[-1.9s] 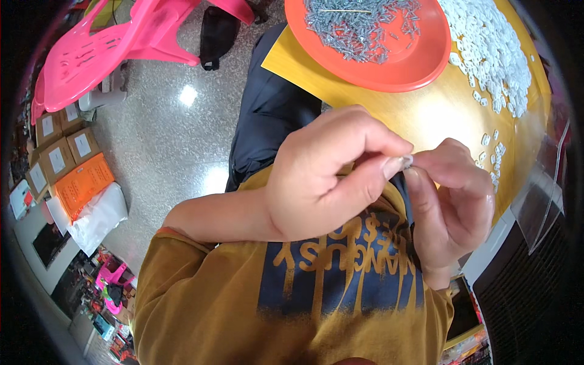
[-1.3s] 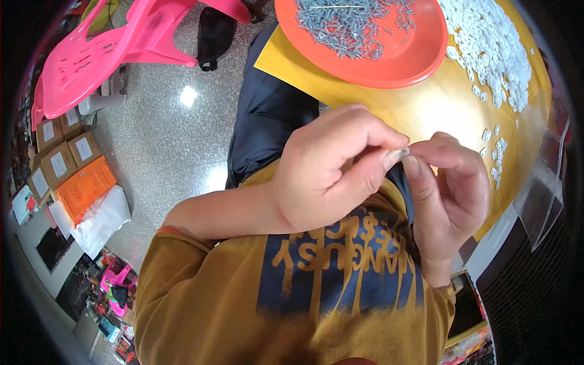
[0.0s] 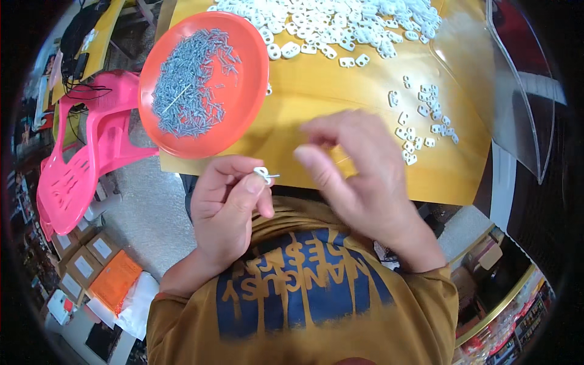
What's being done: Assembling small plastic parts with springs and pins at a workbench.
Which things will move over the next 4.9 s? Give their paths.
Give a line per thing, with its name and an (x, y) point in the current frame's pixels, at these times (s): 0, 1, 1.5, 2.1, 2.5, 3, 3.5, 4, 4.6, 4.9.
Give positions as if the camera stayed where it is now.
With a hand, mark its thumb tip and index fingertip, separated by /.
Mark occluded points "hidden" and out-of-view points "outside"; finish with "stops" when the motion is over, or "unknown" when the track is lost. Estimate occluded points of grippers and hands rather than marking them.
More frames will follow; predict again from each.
white two-hole plastic plunger: (262, 174) (270, 163) (273, 141) (280, 144) (286, 146) hidden hidden hidden hidden hidden
small metal spring: (274, 176) (279, 164) (282, 138) hidden hidden hidden hidden hidden hidden hidden
white plastic cord lock: (290, 50) (282, 36) (296, 93) (312, 120) (315, 130) (318, 165) (321, 185) (322, 182) outside hidden
left hand: (254, 181)/(255, 167) (261, 166)/(266, 156) (262, 143)/(276, 126) (299, 142)/(302, 132) (300, 146)/(297, 139) (296, 164)/(297, 167) (309, 194)/(307, 192) (307, 194)/(303, 193) (285, 190)/(288, 193) (270, 187)/(275, 188)
right hand: (311, 153)/(314, 135) (303, 41)/(302, 37) (326, 82)/(306, 83) (333, 116)/(324, 112) (333, 129)/(322, 123) (345, 166)/(330, 148) (337, 199)/(329, 167) (322, 201)/(324, 162) outside unknown

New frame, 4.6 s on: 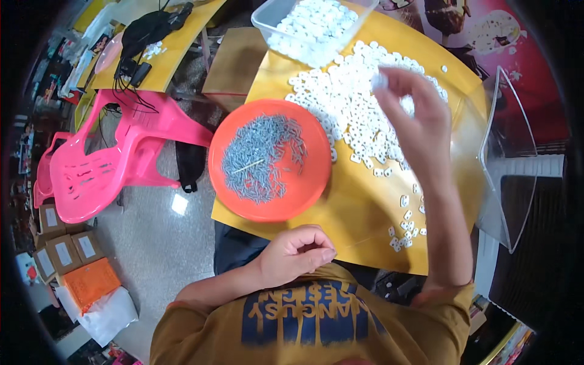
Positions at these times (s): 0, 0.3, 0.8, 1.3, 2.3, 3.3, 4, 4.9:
white two-hole plastic plunger: hidden hidden hidden hidden hidden (321, 254) (313, 265) (325, 276)
small metal spring: hidden hidden hidden hidden (330, 239) (331, 261) (324, 268) (333, 280)
white oval cord lock housing: (333, 155) (333, 155) (333, 155) (333, 155) (340, 164) (348, 246) (338, 264) (336, 269)
left hand: (330, 254)/(330, 256) (319, 250)/(322, 251) (332, 249)/(335, 246) (339, 248)/(341, 246) (322, 241)/(329, 230) (316, 261)/(326, 246) (306, 267)/(314, 253) (316, 275)/(325, 266)
right hand: (382, 94)/(386, 74) (360, 8)/outside (384, 179)/(383, 171) (364, 163)/(360, 151) (349, 171)/(345, 161) (358, 242)/(348, 228) (349, 260)/(341, 244) (342, 273)/(343, 257)

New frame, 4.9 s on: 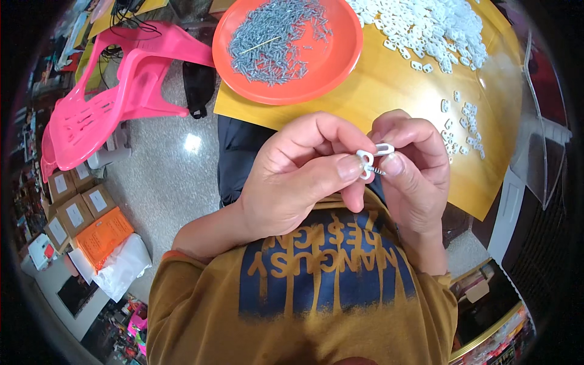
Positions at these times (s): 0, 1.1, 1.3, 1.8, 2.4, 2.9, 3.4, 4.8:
white two-hole plastic plunger: (365, 164) (355, 161) (354, 161) (355, 164) (354, 164) (352, 161) (354, 160) (355, 167)
small metal spring: (377, 171) (366, 166) (365, 166) hidden hidden hidden hidden hidden
white oval cord lock housing: (383, 150) (381, 169) (379, 169) (368, 167) (367, 163) (366, 159) stops
left hand: (353, 160)/(365, 149) (344, 157)/(355, 146) (344, 158)/(354, 146) (341, 163)/(348, 145) (347, 167)/(355, 152) (347, 166)/(350, 152) (347, 169)/(346, 153) (348, 179)/(349, 155)
right hand: (388, 163)/(389, 139) (380, 188)/(407, 150) (381, 186)/(407, 154) (368, 178)/(382, 167) (370, 176)/(376, 156) (368, 176)/(379, 156) (367, 174)/(381, 157) (371, 173)/(372, 146)

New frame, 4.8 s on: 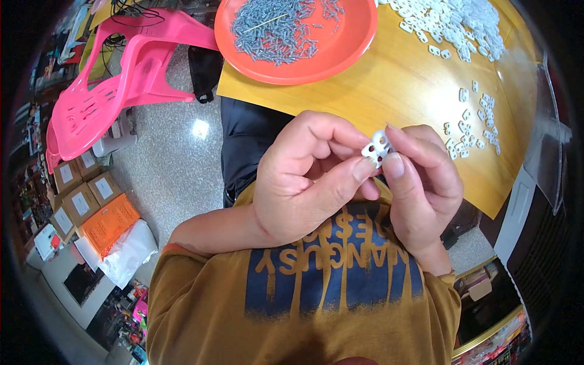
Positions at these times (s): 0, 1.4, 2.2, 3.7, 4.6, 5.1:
white two-hole plastic plunger: (370, 154) (376, 168) (379, 169) hidden hidden hidden
white oval cord lock housing: (382, 144) (385, 160) (384, 161) hidden hidden hidden
white two-hole plastic plunger: (464, 95) (464, 95) (464, 95) (464, 95) (488, 95) (479, 103)
left hand: (362, 168)/(364, 141) (365, 179)/(374, 147) (365, 180)/(374, 153) unknown
right hand: (387, 162)/(390, 131) (379, 180)/(386, 142) (380, 178)/(387, 142) (467, 170)/(479, 157) (456, 168)/(474, 158) (455, 169)/(476, 157)

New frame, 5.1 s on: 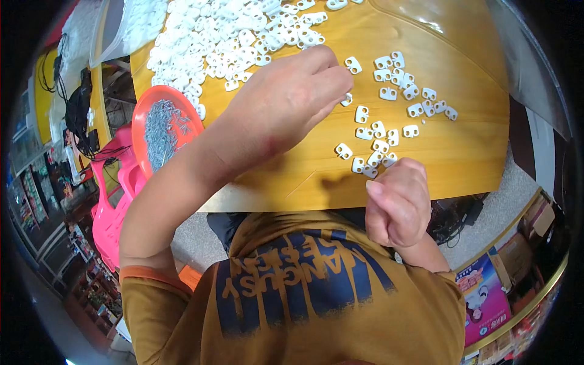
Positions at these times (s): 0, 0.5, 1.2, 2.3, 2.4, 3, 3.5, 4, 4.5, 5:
white two-hole plastic plunger: (347, 99) (320, 203) (292, 224) (260, 228) (250, 228) (214, 233) (218, 241) (234, 240) (230, 243) (230, 236)
small metal spring: hidden hidden hidden hidden hidden (205, 240) (212, 250) (213, 252) (214, 254) (213, 249)
left hand: (331, 96)/(338, 87) (301, 207)/(308, 196) (269, 233)/(275, 225) (239, 243)/(243, 234) (229, 242)/(231, 233) (191, 251)/(186, 231) (199, 261)/(195, 249) (214, 257)/(203, 249) (212, 260)/(200, 249) (213, 258)/(204, 243)
right hand: (370, 193)/(373, 181) (384, 189)/(377, 177) (193, 148)/(179, 149) (194, 144)/(189, 146) (193, 152)/(186, 155) (211, 243)/(196, 228) (220, 254)/(204, 240) (222, 253)/(207, 254) (222, 254)/(210, 255) (222, 254)/(213, 249)

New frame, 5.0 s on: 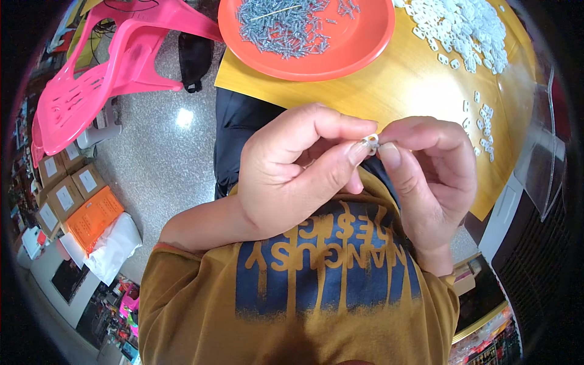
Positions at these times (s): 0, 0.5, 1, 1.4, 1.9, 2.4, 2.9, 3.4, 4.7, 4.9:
white two-hole plastic plunger: (370, 143) (371, 140) (374, 141) (378, 150) (364, 150) (378, 140) (381, 132) (381, 129) (386, 127) (405, 114)
small metal spring: (376, 145) (382, 147) (383, 150) (386, 153) (373, 155) (383, 144) (387, 137) (387, 134) (394, 134) (417, 123)
white oval cord lock housing: hidden hidden hidden hidden hidden hidden hidden hidden (474, 31) (472, 90)
left hand: (355, 159)/(371, 129) (351, 147)/(359, 127) (350, 153)/(373, 144) (360, 161)/(367, 130) (361, 153)/(366, 149) (377, 139)/(377, 136) (380, 130)/(381, 130) (378, 126)/(380, 127) (383, 126)/(384, 126) (403, 111)/(403, 109)
right hand: (386, 158)/(403, 144) (390, 166)/(391, 139) (391, 161)/(385, 151) (394, 159)/(391, 155) (381, 163)/(381, 163) (466, 147)/(469, 142) (477, 105)/(482, 96) (469, 41)/(468, 30) (485, 34)/(477, 31) (486, 82)/(469, 65)

